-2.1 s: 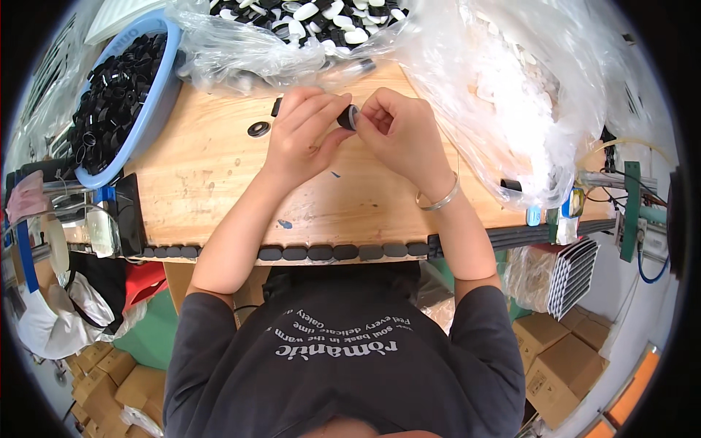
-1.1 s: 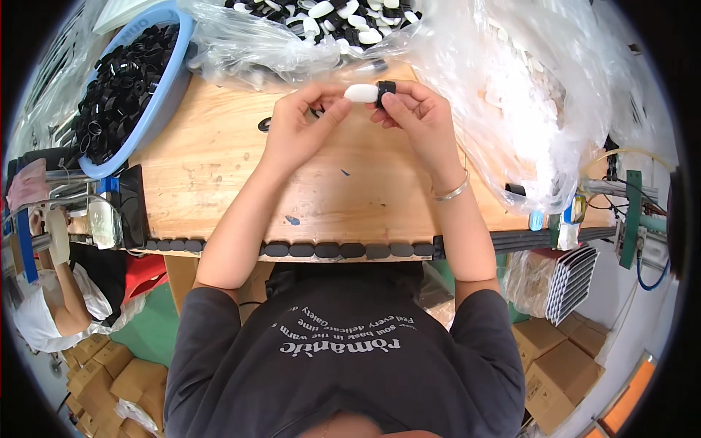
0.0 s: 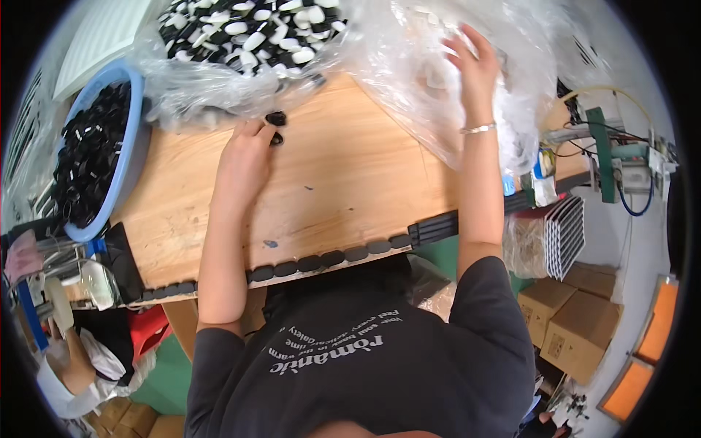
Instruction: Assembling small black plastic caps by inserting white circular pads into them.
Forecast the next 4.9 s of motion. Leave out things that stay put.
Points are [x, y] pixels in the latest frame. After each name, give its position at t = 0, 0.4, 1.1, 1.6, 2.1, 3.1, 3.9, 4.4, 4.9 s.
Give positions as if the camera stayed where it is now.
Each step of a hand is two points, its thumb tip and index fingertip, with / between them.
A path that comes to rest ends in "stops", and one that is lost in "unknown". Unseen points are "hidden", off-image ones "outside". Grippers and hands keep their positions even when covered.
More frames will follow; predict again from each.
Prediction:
black oval plastic cap: [275, 138] [296, 136] [311, 144] [320, 153] [316, 136] [302, 129] [310, 135] [320, 125] [325, 112]
white oblong plastic insert: hidden [484, 73] hidden hidden hidden [319, 136] [326, 133] [335, 124] [318, 117]
left hand: [270, 145]/[278, 131] [295, 145]/[295, 130] [314, 152]/[309, 135] [324, 162]/[323, 144] [320, 146]/[315, 130] [309, 142]/[307, 122] [313, 148]/[313, 125] [309, 134]/[306, 127] [304, 130]/[301, 127]
right hand: [456, 39]/[461, 31] [473, 70]/[475, 65] [494, 72]/[494, 66] [489, 79]/[484, 67] [483, 72]/[483, 68] [331, 140]/[316, 131] [327, 137]/[323, 129] [327, 125]/[316, 122] [325, 122]/[335, 98]

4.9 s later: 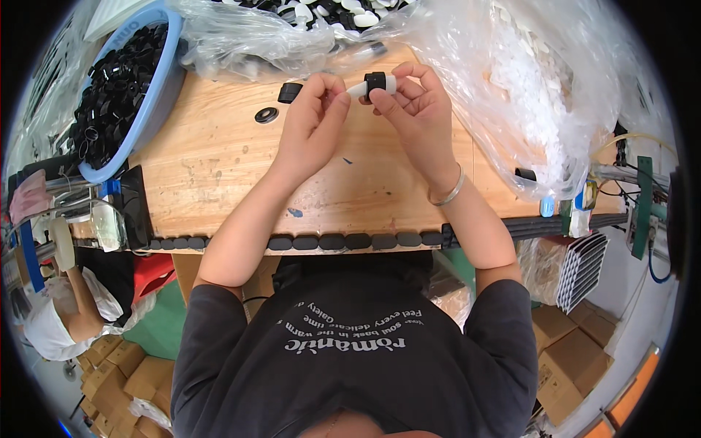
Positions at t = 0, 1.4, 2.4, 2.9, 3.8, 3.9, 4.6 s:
black oval plastic cap: [375, 83] [370, 111] [366, 102] stops
white oblong plastic insert: [366, 88] [371, 110] [366, 101] stops
left hand: [348, 99]/[345, 95] [349, 114]/[352, 105] [347, 107]/[350, 97] [351, 115]/[354, 104] stops
right hand: [374, 95]/[388, 71] [370, 123]/[384, 98] [373, 119]/[377, 103] stops

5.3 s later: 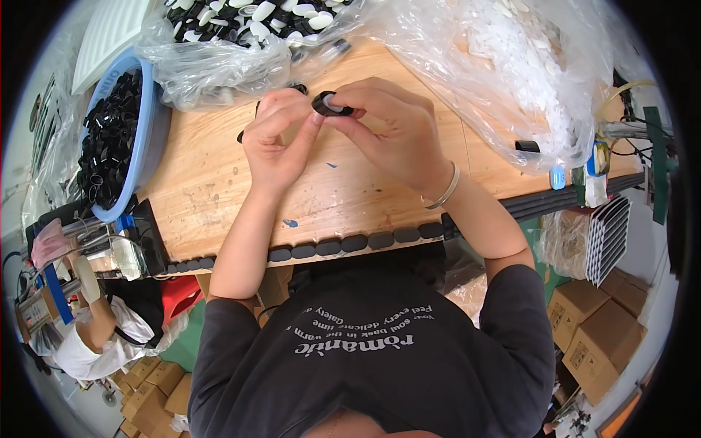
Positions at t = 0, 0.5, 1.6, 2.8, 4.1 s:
black oval plastic cap: [331, 104] [315, 104] [305, 96] [309, 110] [319, 120]
white oblong plastic insert: [331, 103] [316, 102] [305, 96] [308, 110] [318, 119]
left hand: [321, 118]/[317, 106] [319, 119]/[305, 87] [317, 111]/[298, 79] [318, 124]/[292, 98] [328, 129]/[309, 98]
right hand: [335, 117]/[335, 101] [322, 129]/[323, 103] [497, 40]/[499, 35] [323, 122]/[325, 118] [321, 123]/[315, 110]

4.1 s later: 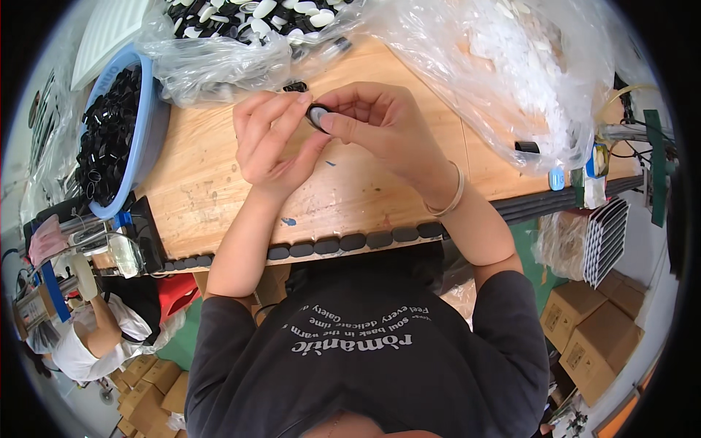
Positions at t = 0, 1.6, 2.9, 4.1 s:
black oval plastic cap: [320, 117] [309, 101] [309, 100] [314, 93]
white oblong plastic insert: [319, 116] [308, 101] [296, 111] [297, 104]
small white pad: [320, 115] [309, 101] [317, 92] [320, 91]
left hand: [328, 127]/[310, 95] [317, 113]/[295, 83] [322, 114]/[301, 83] [318, 111]/[303, 78]
right hand: [322, 120]/[315, 107] [482, 16]/[486, 11] [328, 86]/[319, 72] [326, 99]/[318, 90]

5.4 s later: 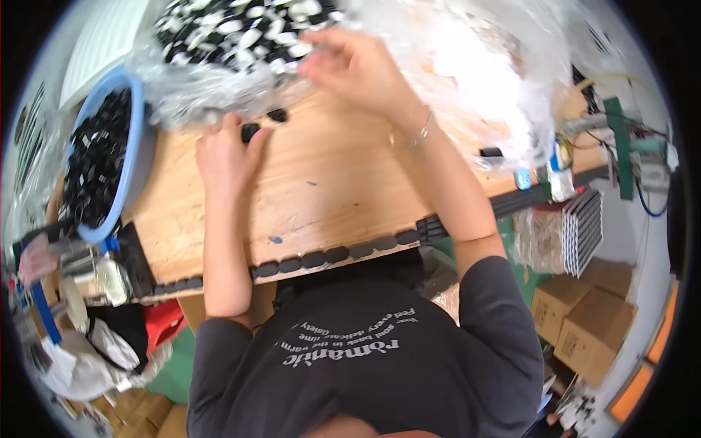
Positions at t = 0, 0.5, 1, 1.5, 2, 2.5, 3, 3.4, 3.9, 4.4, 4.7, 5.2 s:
black oval plastic cap: [251, 129] [269, 137] [288, 132] [293, 134] [294, 134] [302, 117] [308, 107] [302, 124] [298, 122] stops
black oval plastic cap: [248, 138] [267, 143] [285, 139] [298, 140] stops
white oblong plastic insert: hidden hidden [479, 41] [304, 129] [306, 134] [318, 111] [297, 118] [305, 124] [302, 121] [298, 124] stops
left hand: [261, 131]/[244, 126] [269, 143]/[269, 130] [290, 142]/[290, 124] [298, 143]/[296, 120] [300, 142]/[297, 116] [296, 129]/[291, 125] [288, 130]/[285, 124] [294, 135]/[294, 120] [294, 135]/[291, 107] [300, 136]/[290, 102] [297, 133]/[287, 103] [295, 134]/[286, 103]
right hand: [308, 63]/[312, 44] [495, 75]/[498, 66] [476, 47]/[476, 37] [313, 129]/[303, 124] [308, 138]/[298, 130] [311, 121]/[302, 117] [313, 114]/[323, 88] [305, 136]/[308, 119] [313, 123]/[310, 116] [309, 125]/[309, 111] [307, 134]/[308, 123] [305, 138]/[304, 125]

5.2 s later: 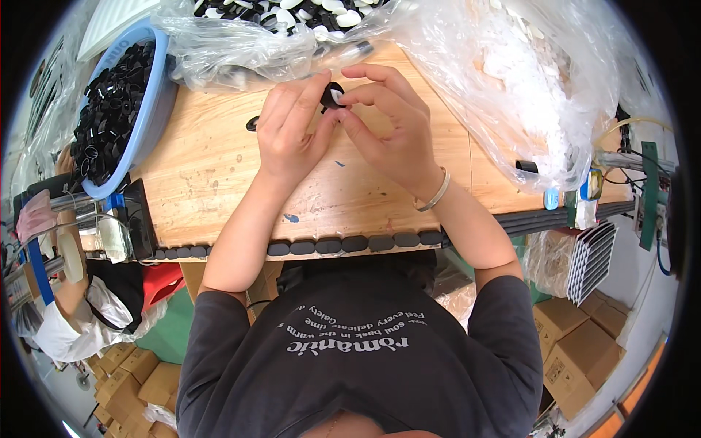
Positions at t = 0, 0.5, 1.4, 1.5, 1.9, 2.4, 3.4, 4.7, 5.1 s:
black oval plastic cap: [333, 95] [343, 101] [348, 97] [352, 94] [346, 101] [349, 100] [312, 93] [331, 95] [334, 95]
white oblong plastic insert: [336, 96] [334, 100] [329, 106] [329, 105] [344, 101] [347, 100] [312, 93] [331, 95] hidden
left hand: [332, 107]/[330, 72] [336, 111]/[341, 78] [334, 110]/[331, 107] [330, 110]/[326, 106] [333, 107]/[337, 96] [334, 107]/[337, 97] [319, 104]/[309, 67] [336, 112]/[322, 77] [337, 117]/[327, 84]
right hand: [345, 113]/[346, 99] [342, 115]/[343, 97] [349, 113]/[351, 98] [351, 113]/[353, 98] [350, 113]/[353, 102] [351, 111]/[355, 101] [525, 100]/[531, 96] [335, 96]/[349, 86] [340, 101]/[345, 96]

